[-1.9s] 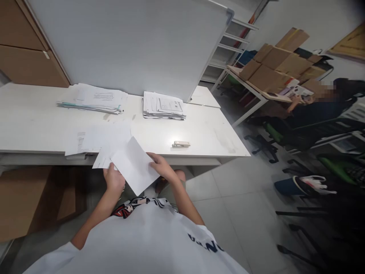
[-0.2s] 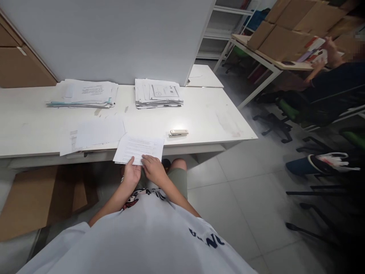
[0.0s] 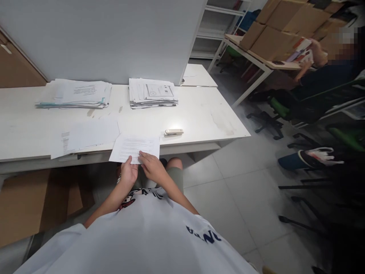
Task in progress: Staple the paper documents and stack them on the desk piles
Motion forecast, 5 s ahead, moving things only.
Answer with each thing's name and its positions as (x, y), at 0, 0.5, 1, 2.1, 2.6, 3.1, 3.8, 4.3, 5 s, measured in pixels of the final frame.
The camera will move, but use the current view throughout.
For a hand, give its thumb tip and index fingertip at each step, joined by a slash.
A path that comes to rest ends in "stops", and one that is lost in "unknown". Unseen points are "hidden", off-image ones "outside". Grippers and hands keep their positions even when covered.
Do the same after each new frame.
set of white text sheets: (136, 148) (145, 140) (145, 142) (152, 142) (146, 142) (91, 100) (153, 87) (151, 92) (151, 92)
printed sheet with corner square code: (93, 133) (93, 133) (93, 133) (93, 133) (93, 133) (93, 133) (93, 133) (93, 133) (101, 136)
left hand: (132, 155)/(129, 147) (141, 144)/(136, 137) (144, 149)/(138, 139) (152, 149)/(152, 148) (141, 151)/(140, 149) (97, 104)/(97, 104) (152, 90)/(154, 92) (155, 109)/(156, 108) (121, 137)/(121, 136)
right hand: (144, 164)/(137, 158) (169, 145)/(169, 143) (165, 144)/(166, 137) (172, 139)/(168, 130) (173, 139)/(167, 130) (167, 132)/(166, 129) (167, 128)/(168, 127) (170, 130)/(170, 129) (172, 132)/(172, 130)

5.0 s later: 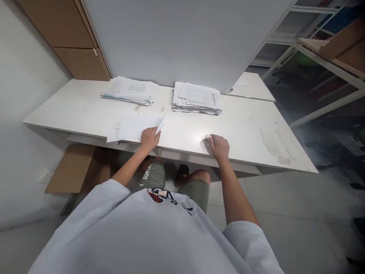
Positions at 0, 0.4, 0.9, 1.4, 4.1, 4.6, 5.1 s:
cream stapler: (208, 140) (209, 139) (217, 141) stops
printed sheet with corner square code: (143, 127) (158, 119) (112, 136) (86, 157) hidden (154, 150) (152, 146)
white sheet with paragraph text: hidden hidden (149, 126) (148, 133) (147, 166) (189, 157) (173, 149)
left hand: (159, 132)/(159, 131) (141, 120)/(145, 121) (107, 138)/(104, 137) (88, 159)/(78, 158) unknown
right hand: (210, 139)/(209, 137) (210, 138)/(209, 137) (190, 131)/(190, 127) (161, 144)/(159, 139) (148, 184)/(142, 174) (168, 172)/(165, 176) (165, 159)/(165, 164)

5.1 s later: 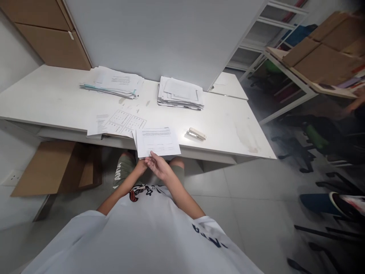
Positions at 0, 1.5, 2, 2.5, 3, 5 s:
printed sheet with corner square code: (136, 139) (156, 141) (157, 142) (161, 137) (171, 130) hidden
white sheet with paragraph text: (157, 142) (159, 141) (159, 141) (162, 137) (172, 130) hidden
left hand: (154, 158)/(152, 155) (143, 147)/(144, 148) (144, 146)/(146, 146) (150, 138)/(150, 136) (158, 123)/(157, 118) unknown
right hand: (150, 152)/(149, 157) (169, 148)/(169, 154) (169, 151)/(167, 155) (181, 142)/(181, 142) (191, 137)/(190, 137) (191, 132)/(191, 127)

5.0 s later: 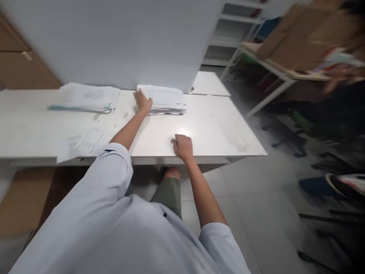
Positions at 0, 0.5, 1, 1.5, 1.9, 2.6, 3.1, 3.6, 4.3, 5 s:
cream stapler: (177, 140) (177, 145) (176, 147) (173, 147) (173, 147) (175, 146) (174, 145) (175, 145) (176, 144) (175, 142)
sheets with printed grids: (88, 142) (101, 151) (91, 163) (82, 163) (111, 157) (101, 155) (108, 152) (147, 152) (156, 150) hidden

